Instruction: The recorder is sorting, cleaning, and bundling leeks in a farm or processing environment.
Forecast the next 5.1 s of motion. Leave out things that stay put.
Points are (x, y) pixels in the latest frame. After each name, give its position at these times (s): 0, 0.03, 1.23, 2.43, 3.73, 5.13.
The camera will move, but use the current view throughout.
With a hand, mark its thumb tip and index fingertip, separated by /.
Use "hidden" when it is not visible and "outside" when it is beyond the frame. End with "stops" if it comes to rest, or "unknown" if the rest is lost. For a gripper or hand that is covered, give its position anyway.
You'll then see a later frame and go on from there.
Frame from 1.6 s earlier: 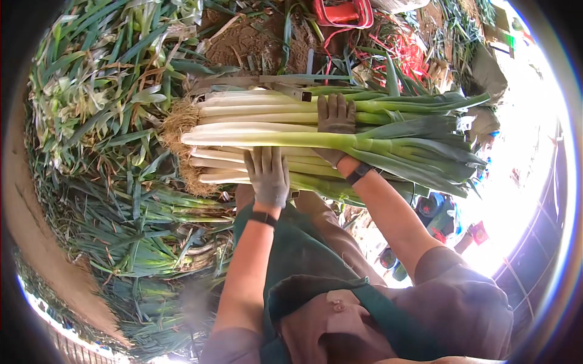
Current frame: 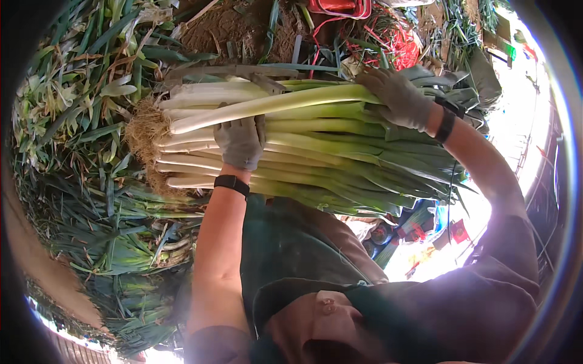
single long leek: (314, 96) (313, 97) (306, 112) (301, 104) (314, 104) (320, 121)
bundle of trimmed leeks: (301, 146) (301, 146) (301, 146) (296, 150) (316, 147) (327, 149)
left hand: (258, 113)/(252, 105) (258, 113)/(251, 105) (240, 115)/(236, 124) (209, 99)/(214, 81) (249, 98)/(232, 84) (237, 100)/(228, 87)
right hand: (370, 104)/(363, 77) (365, 105)/(358, 80) (308, 119)/(323, 106) (300, 129)/(312, 101) (317, 103)/(318, 74) (409, 131)/(406, 128)

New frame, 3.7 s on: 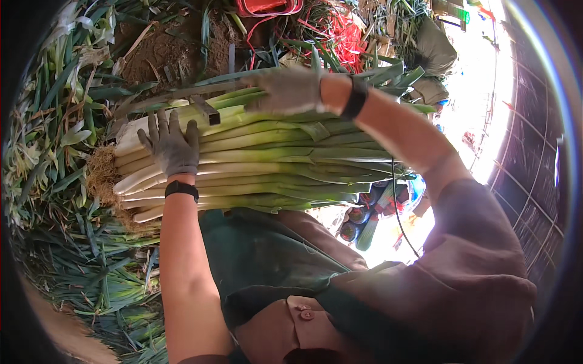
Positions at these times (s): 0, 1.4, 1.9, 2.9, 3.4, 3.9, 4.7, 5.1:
single long leek: (251, 114) (259, 129) stops
bundle of trimmed leeks: (260, 155) (274, 153) (271, 151) (242, 141) (250, 134) (253, 136) (258, 139) (241, 157)
long green leaf tie: hidden hidden hidden hidden hidden hidden (167, 67) (157, 157)
left hand: (189, 122)/(172, 111) (178, 126)/(169, 114) (178, 128)/(168, 114) (186, 130)/(174, 114) (183, 138)/(171, 120) (173, 142)/(163, 126) (180, 134)/(170, 119) (195, 140)/(176, 126)
right hand: (248, 116)/(249, 83) (355, 118)/(352, 116) (350, 110)/(341, 105) (268, 48)/(268, 44) (311, 62)/(314, 58) (309, 45)/(309, 39) (190, 63)/(188, 58) (172, 135)/(172, 130)

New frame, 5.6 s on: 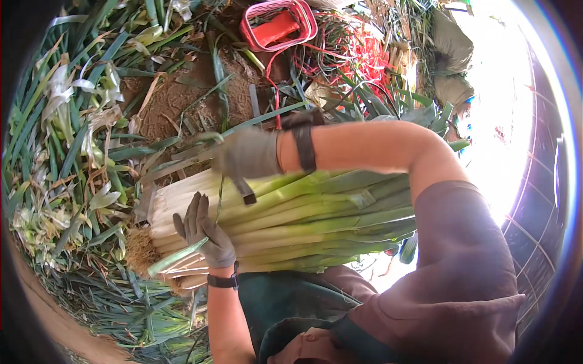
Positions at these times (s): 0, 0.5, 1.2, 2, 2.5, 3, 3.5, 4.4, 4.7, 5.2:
bundle of trimmed leeks: (282, 218) (283, 212) (282, 211) (291, 203) (275, 210) stops
long green leaf tie: (218, 205) (214, 185) (215, 188) (202, 196) (191, 243) (179, 234) (178, 266) (171, 177) (163, 164) hidden
green leaf strip: hidden hidden (259, 61) outside (214, 192) (264, 62) hidden hidden hidden hidden
left hand: (207, 217)/(203, 196) (200, 221)/(197, 202) (202, 220)/(197, 204) (213, 207)/(207, 193) (192, 232)/(192, 203) (134, 260)/(144, 225) (179, 253)/(195, 233) (121, 245)/(125, 234) (154, 192)/(156, 186) (164, 195)/(163, 189)
right hand: (236, 165)/(235, 162) (328, 78)/(329, 72) (263, 86)/(257, 82) outside/(219, 3) (236, 188)/(227, 182) (300, 69)/(295, 53) (201, 271)/(170, 255) (223, 149)/(225, 146) (180, 169)/(180, 169) (175, 172)/(174, 168)

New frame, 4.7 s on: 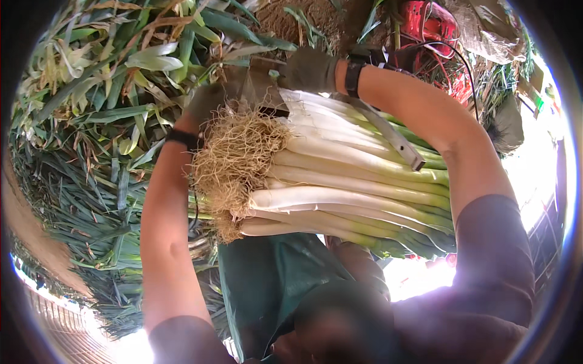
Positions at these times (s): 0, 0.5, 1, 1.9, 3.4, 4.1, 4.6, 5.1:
long green leaf tie: (264, 62) hidden hidden (360, 83) (316, 141) (251, 213) (270, 278) (301, 97)
left hand: (221, 88)/(223, 83) (223, 98)/(222, 91) (256, 214)/(255, 204) (261, 182)/(259, 176) (297, 197)/(308, 197) (273, 224)/(284, 230) (283, 302)/(290, 306) (307, 119)/(296, 130)
right hand: (296, 80)/(294, 79) (287, 79)/(287, 73) (354, 94)/(356, 85) (376, 123)/(350, 124) (308, 206)/(295, 186) (345, 122)/(343, 109) (323, 110)/(326, 103) (325, 118)/(328, 112)

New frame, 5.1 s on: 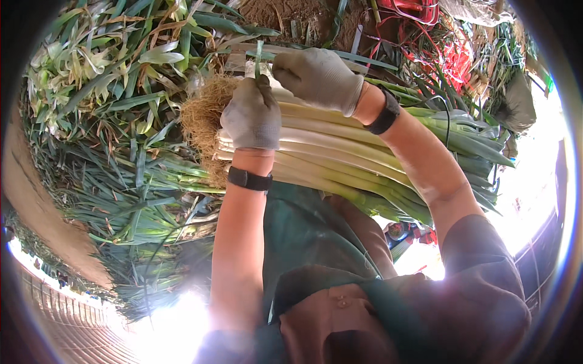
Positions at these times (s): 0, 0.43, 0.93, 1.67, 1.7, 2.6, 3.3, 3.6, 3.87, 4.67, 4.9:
bundle of trimmed leeks: (332, 146) (332, 146) (332, 146) (338, 137) (341, 136) (357, 137) (351, 137) (353, 142) (359, 143) (369, 115) (381, 123)
long green leaf tie: (259, 64) (273, 70) (244, 145) (260, 81) (263, 79) (260, 121) (270, 75) (273, 79) (275, 75) (275, 74) (279, 81)
left hand: (265, 79)/(261, 90) (272, 88)/(260, 90) (264, 79)/(262, 93) (259, 82)/(250, 81) (260, 80)/(252, 80) (264, 84)/(256, 82) (273, 78)/(264, 77) (280, 81)/(269, 81) (283, 81)/(273, 83) (286, 87)/(278, 88) (284, 92)/(277, 92)
right hand: (277, 75)/(283, 72) (288, 94)/(285, 87) (278, 74)/(270, 70) (329, 161)/(347, 154) (321, 160)/(339, 153) (269, 143)/(276, 140) (373, 164)/(387, 154) (375, 158)/(387, 149) (376, 159)/(389, 148) (379, 157)/(387, 149) (376, 158)/(382, 151)

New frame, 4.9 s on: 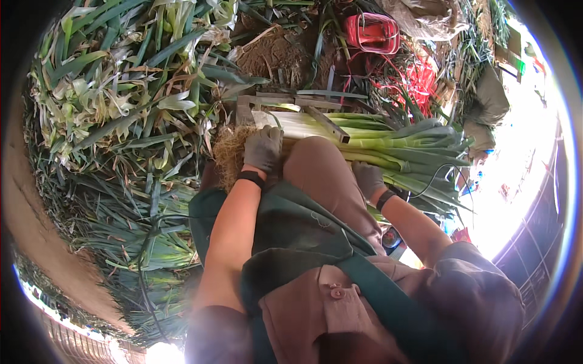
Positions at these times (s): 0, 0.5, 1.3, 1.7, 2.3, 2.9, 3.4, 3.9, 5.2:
bundle of trimmed leeks: (351, 146) (353, 131) stops
long green leaf tie: (275, 123) (266, 120) (263, 121) (259, 123) (260, 120) (263, 125) (262, 121) (255, 133) (272, 126)
left hand: (280, 131)/(274, 131) (266, 134)/(266, 130) (267, 135)/(259, 136) (256, 122)/(264, 129) (268, 127)/(273, 134) (270, 129)/(274, 132) (266, 144)/(270, 129) (267, 124)/(272, 128) (278, 132)/(276, 137)
right hand: (353, 171)/(357, 165) (295, 115)/(296, 112) (254, 112)/(258, 111) (252, 108)/(260, 108) (255, 106)/(257, 106) (266, 119)/(262, 115) (269, 119)/(264, 116) (254, 110)/(255, 110) (260, 117)/(265, 114)

